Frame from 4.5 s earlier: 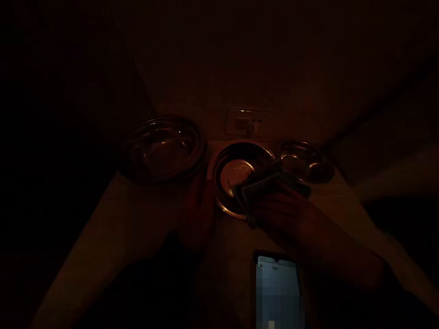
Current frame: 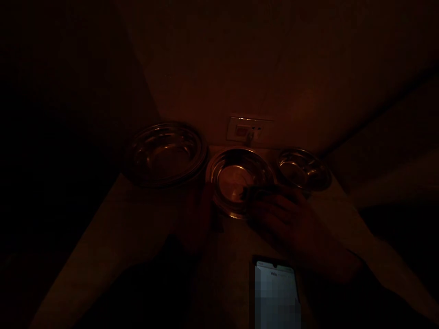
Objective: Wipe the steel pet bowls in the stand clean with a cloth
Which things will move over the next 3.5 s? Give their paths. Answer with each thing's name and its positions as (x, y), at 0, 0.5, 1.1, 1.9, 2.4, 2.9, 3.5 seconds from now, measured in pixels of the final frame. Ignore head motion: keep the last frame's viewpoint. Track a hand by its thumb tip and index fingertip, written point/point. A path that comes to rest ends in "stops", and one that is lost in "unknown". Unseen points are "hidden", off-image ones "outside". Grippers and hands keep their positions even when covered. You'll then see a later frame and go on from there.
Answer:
dark green cloth: (262, 195) (265, 193) (270, 189) (267, 192) (271, 187) (261, 194) (262, 195)
right hand: (257, 219)/(249, 213) (261, 222)/(251, 216) (267, 219)/(256, 211) (259, 219)/(252, 217) (266, 215)/(253, 213) (256, 221)/(244, 216) (255, 222)/(244, 216)

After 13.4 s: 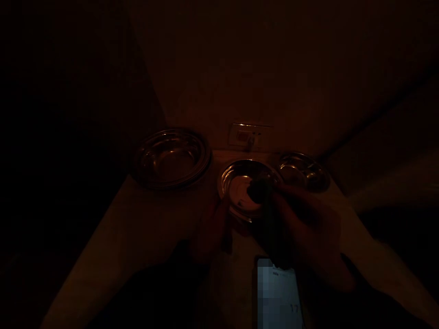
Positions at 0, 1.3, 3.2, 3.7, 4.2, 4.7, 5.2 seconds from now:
round steel bowl: (248, 189) (256, 179) (268, 189) (281, 192) (255, 193) (244, 189) (247, 193)
dark green cloth: (269, 215) (288, 214) hidden (303, 261) (267, 167) (231, 191) (238, 189)
left hand: (230, 194)/(238, 204) (270, 195)/(260, 175) (258, 196)/(229, 181) (309, 227)/(282, 199) (225, 181)/(226, 186) (217, 184)/(225, 187) (219, 188)/(225, 193)
right hand: (273, 194)/(266, 185) (328, 188)/(320, 152) unknown

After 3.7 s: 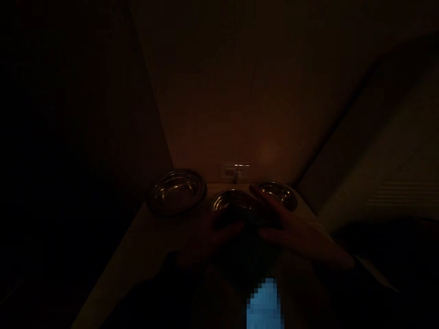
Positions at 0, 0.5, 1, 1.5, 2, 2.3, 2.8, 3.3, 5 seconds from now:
round steel bowl: (237, 207) (234, 213) (227, 210) (229, 213) (229, 213) (231, 214) (233, 215) (232, 212) (232, 212)
dark green cloth: (247, 242) (238, 194) (218, 213) (225, 212) (223, 217) (224, 215) (226, 212) (220, 209) (217, 222)
left hand: (244, 221)/(241, 212) (213, 205)/(215, 209) (209, 208)/(215, 211) (210, 211)/(214, 214) (210, 210)/(215, 216) (211, 212)/(215, 218) (213, 212)/(216, 220) (206, 206)/(218, 215) (210, 212)/(215, 216)

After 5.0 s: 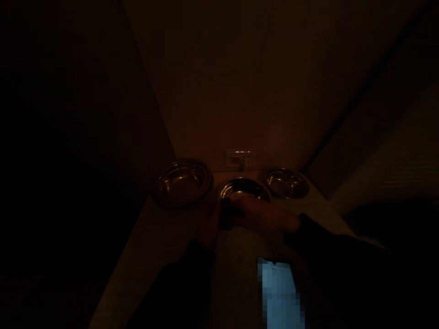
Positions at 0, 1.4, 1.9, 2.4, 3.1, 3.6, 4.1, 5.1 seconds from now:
round steel bowl: (245, 200) (246, 207) (246, 209) (246, 211) (242, 203) (245, 205) (245, 211) (247, 213)
dark green cloth: (230, 211) (240, 224) hidden hidden (228, 213) (230, 212) (230, 219) (244, 231)
right hand: (230, 220)/(225, 221) (239, 235)/(231, 233) unknown

